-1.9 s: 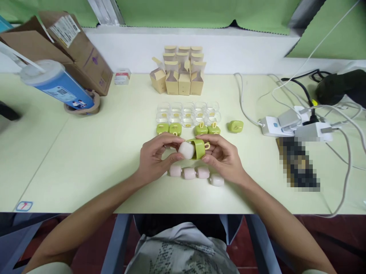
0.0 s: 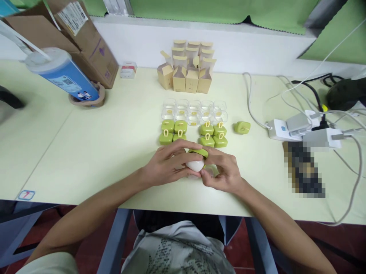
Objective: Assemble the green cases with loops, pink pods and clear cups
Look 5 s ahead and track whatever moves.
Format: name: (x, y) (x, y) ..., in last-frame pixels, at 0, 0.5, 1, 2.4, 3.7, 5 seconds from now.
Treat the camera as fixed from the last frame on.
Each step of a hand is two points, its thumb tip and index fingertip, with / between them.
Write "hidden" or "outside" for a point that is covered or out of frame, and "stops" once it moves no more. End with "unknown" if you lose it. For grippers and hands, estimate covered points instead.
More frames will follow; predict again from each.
green case with loop: (199, 153) (202, 154) (203, 155) (206, 145) (209, 120) (193, 129)
pale pink pod: (195, 164) (196, 163) (196, 163) (204, 148) hidden hidden
left hand: (201, 175)/(202, 160) (202, 173)/(201, 160) (201, 175)/(200, 158) (200, 178)/(198, 163) (162, 116)/(154, 116) (164, 127)/(164, 127)
right hand: (199, 171)/(202, 168) (200, 171)/(203, 169) (201, 171)/(204, 169) (201, 161)/(212, 139) (207, 131)/(203, 115) (194, 127)/(194, 109)

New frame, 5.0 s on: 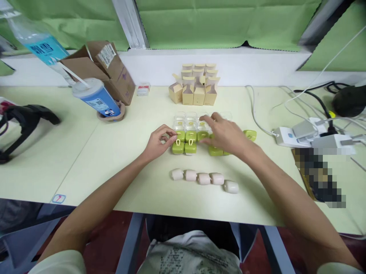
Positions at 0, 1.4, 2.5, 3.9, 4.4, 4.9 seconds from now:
left hand: (177, 136)/(176, 136) (198, 139)/(200, 145) (198, 129)/(200, 135) (202, 155)/(201, 151) (198, 135)/(201, 138) (207, 135)/(205, 136)
right hand: (204, 136)/(203, 120) (243, 138)/(241, 130) (281, 151)/(284, 145) (321, 193)/(329, 178) (321, 190)/(337, 178) (307, 186)/(342, 172)

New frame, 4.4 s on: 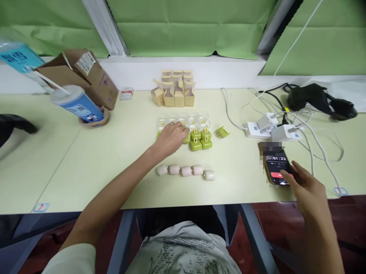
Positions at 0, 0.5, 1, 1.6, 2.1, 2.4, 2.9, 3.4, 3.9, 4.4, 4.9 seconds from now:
green case with loop: (221, 132) (221, 132) (221, 132) (221, 132) (221, 132) (221, 132) (224, 94) (203, 98) (203, 105) (200, 105) (186, 111)
pale pink pod: (162, 170) (162, 170) (162, 170) (162, 170) (162, 170) (161, 170) (178, 122) (196, 110) (195, 109) (194, 108) (193, 112)
left hand: (179, 134)/(182, 136) (187, 134)/(186, 134) (179, 131)/(183, 137) (149, 124)/(148, 126) (157, 133)/(155, 130) (166, 171)/(168, 158) (181, 131)/(176, 119) (203, 112)/(198, 102) (205, 117)/(198, 102) (207, 119)/(200, 99) (203, 121)/(195, 105)
right hand: (278, 170)/(290, 160) (268, 168)/(292, 154) (268, 165)/(294, 154) (198, 128)/(194, 125) (218, 118)/(217, 118) (222, 140)/(219, 130) (226, 87)/(222, 92) (209, 92)/(207, 93) (210, 95)/(199, 97) (205, 103)/(197, 97) (193, 121)/(190, 106)

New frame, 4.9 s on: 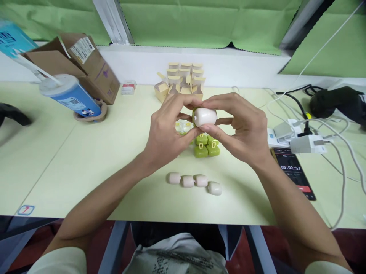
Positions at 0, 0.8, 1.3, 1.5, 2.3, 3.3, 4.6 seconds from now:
green case with loop: (196, 117) (204, 110) (200, 112) (213, 112) (215, 112) (222, 114) (216, 117)
pale pink pod: (205, 117) (203, 125) (199, 125) (201, 123) (209, 117) (209, 122) (206, 126)
left hand: (217, 130)/(207, 108) (209, 132)/(193, 119) (198, 136)/(182, 115) (203, 137)/(198, 105) (208, 126)/(212, 105) (208, 129)/(221, 109) (201, 122)/(207, 108)
right hand: (203, 129)/(201, 110) (200, 133)/(194, 123) (203, 128)/(193, 130) unknown

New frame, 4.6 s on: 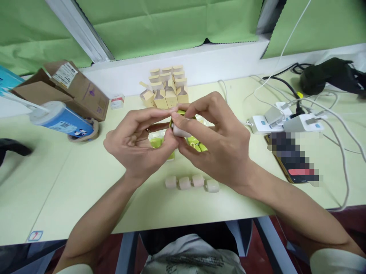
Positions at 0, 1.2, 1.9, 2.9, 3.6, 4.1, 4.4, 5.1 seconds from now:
green case with loop: (178, 119) (183, 112) (172, 111) (179, 110) (176, 152) (176, 154) stops
pale pink pod: (181, 129) (189, 120) (180, 117) (188, 112) hidden hidden hidden hidden
left hand: (174, 125)/(172, 112) (181, 126)/(180, 105) (174, 125)/(171, 100) (186, 135)/(197, 96) (158, 157)/(159, 153) (163, 158)/(163, 155) (163, 158)/(163, 154) (178, 195)/(176, 173)
right hand: (182, 126)/(167, 122) (193, 122)/(177, 117) (190, 119)/(176, 101) (181, 119)/(181, 90) (187, 155)/(177, 153) (185, 155)/(177, 155) (185, 149)/(178, 148) (196, 132)/(193, 132)

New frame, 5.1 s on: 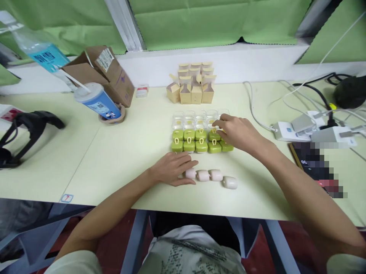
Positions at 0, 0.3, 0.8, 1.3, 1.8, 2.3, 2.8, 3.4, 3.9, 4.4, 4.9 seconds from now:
green case with loop: (214, 135) (216, 140) (226, 118) (208, 152) (205, 159) (202, 158) (203, 156) (204, 157) (204, 160) stops
pink pod: (190, 174) (191, 175) (187, 158) (192, 153) (195, 157) (194, 160) (199, 163) (201, 165) (202, 168) stops
left hand: (197, 184)/(197, 164) (197, 182)/(194, 169) (193, 164)/(190, 156) (195, 163)/(195, 146) (201, 169)/(196, 150) (202, 181)/(190, 156) (204, 190)/(196, 156) (205, 174)/(205, 162) (205, 174)/(204, 166) (205, 177)/(205, 164) (205, 177)/(205, 164)
right hand: (220, 129)/(216, 128) (219, 131)/(217, 134) (235, 114)/(230, 108) (211, 157)/(212, 144) (200, 174)/(203, 152) (197, 176)/(196, 153) (200, 174)/(203, 162) (205, 171)/(210, 169) (205, 174)/(209, 173) stops

